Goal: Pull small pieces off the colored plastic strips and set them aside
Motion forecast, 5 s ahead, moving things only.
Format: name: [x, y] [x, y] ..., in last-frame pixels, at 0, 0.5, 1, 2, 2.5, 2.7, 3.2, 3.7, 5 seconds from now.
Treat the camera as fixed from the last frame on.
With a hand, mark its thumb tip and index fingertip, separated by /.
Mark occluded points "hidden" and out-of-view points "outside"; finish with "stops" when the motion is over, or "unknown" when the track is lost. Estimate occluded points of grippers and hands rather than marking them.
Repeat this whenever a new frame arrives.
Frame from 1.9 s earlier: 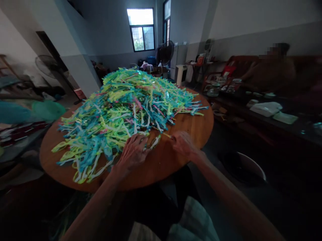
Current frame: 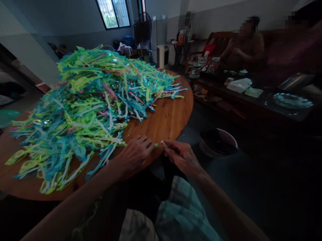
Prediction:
yellow-green plastic strip: [155, 145] [160, 147] [161, 148] [139, 157] hidden hidden hidden hidden hidden
small yellowish hand tool: [164, 143] [167, 145] [166, 146] hidden hidden hidden hidden hidden [147, 126]
blue plastic strip: [101, 163] [101, 163] [101, 163] [101, 163] [101, 163] [101, 163] [103, 172] [81, 176] [111, 155]
left hand: [149, 151]/[152, 148] [155, 148]/[158, 148] [157, 150]/[158, 151] [128, 159]/[131, 167] unknown
right hand: [164, 148]/[160, 144] [169, 148]/[162, 145] [169, 151]/[162, 147] [140, 153]/[147, 165] [137, 124]/[136, 124] [135, 125]/[135, 125] [132, 129]/[129, 126] [132, 131]/[126, 128] [149, 130]/[146, 128]

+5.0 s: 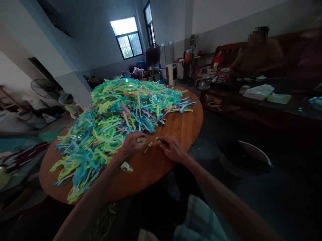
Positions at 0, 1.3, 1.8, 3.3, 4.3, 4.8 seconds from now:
small yellowish hand tool: [158, 139] [162, 149] [160, 151] hidden [156, 142] [151, 148]
blue plastic strip: [127, 166] [157, 150] [156, 152] hidden hidden hidden
yellow-green plastic strip: hidden hidden hidden [122, 168] [147, 148] [148, 149]
left hand: [145, 140]/[146, 140] [154, 152]/[158, 153] [153, 154]/[158, 154] [90, 187]/[92, 175] [141, 151]/[144, 150] [143, 152]/[147, 151]
right hand: [161, 144]/[158, 142] [164, 155]/[158, 151] [163, 156]/[158, 153] [150, 153]/[147, 149] [156, 145]/[154, 145] [151, 147]/[151, 148]

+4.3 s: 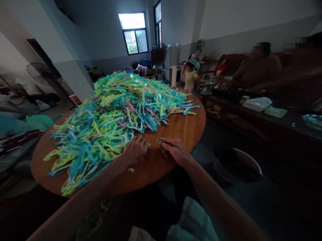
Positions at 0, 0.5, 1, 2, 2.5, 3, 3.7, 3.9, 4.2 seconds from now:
small yellowish hand tool: [159, 141] [154, 145] [154, 147] hidden hidden hidden [150, 143] stops
yellow-green plastic strip: [148, 145] [150, 147] [151, 148] [138, 133] hidden hidden hidden hidden hidden
left hand: [142, 148]/[145, 147] [144, 149]/[149, 149] [146, 151]/[151, 151] [134, 138]/[139, 136] unknown
right hand: [160, 143]/[157, 144] [155, 145]/[154, 146] [155, 147]/[155, 149] [162, 128]/[154, 137] [144, 129]/[143, 130] [137, 135]/[138, 137] [153, 146]/[153, 146] stops

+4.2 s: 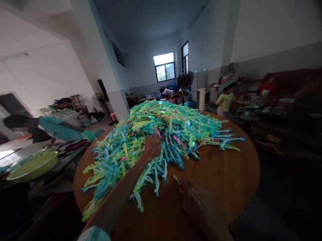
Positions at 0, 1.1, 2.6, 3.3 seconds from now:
small yellowish hand tool: [176, 179] hidden [199, 187] [196, 197]
blue plastic strip: hidden [175, 175] [192, 186] [190, 197]
left hand: [160, 145]/[161, 145] [171, 181]/[184, 182] [180, 185]/[189, 188] [177, 193]/[184, 199]
right hand: [184, 188]/[180, 187] [194, 201]/[193, 200] [203, 191]/[196, 188] [199, 203]/[194, 207]

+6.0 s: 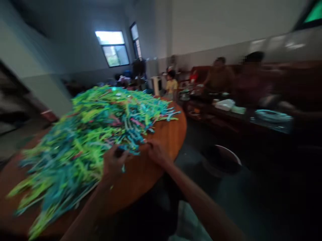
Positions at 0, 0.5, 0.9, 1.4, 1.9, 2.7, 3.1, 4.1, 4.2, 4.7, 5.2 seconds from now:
blue plastic strip: [126, 151] [137, 158] [144, 153] [146, 150] [144, 156] [143, 158] [143, 161] hidden hidden hidden hidden
left hand: [128, 151]/[124, 151] [129, 162]/[129, 163] [140, 158]/[141, 158] [141, 155]/[143, 156] unknown
right hand: [145, 147]/[143, 147] [149, 152]/[150, 152] [151, 152]/[149, 153] [151, 147]/[151, 152] [149, 152]/[148, 156] [148, 156]/[146, 157] [147, 159]/[144, 159] [129, 161]/[130, 162] [128, 160]/[130, 161] [118, 140]/[112, 140] [129, 143]/[127, 145]

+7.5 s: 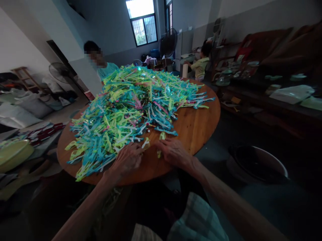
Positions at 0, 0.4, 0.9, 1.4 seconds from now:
yellow-green plastic strip: [145, 143] [148, 142] [157, 149] [159, 152]
looped yellow-green plastic strip: [162, 141] [166, 136] stops
left hand: [139, 154]/[144, 152] [148, 147]/[146, 147] [153, 151]/[154, 155] [154, 155]/[156, 158]

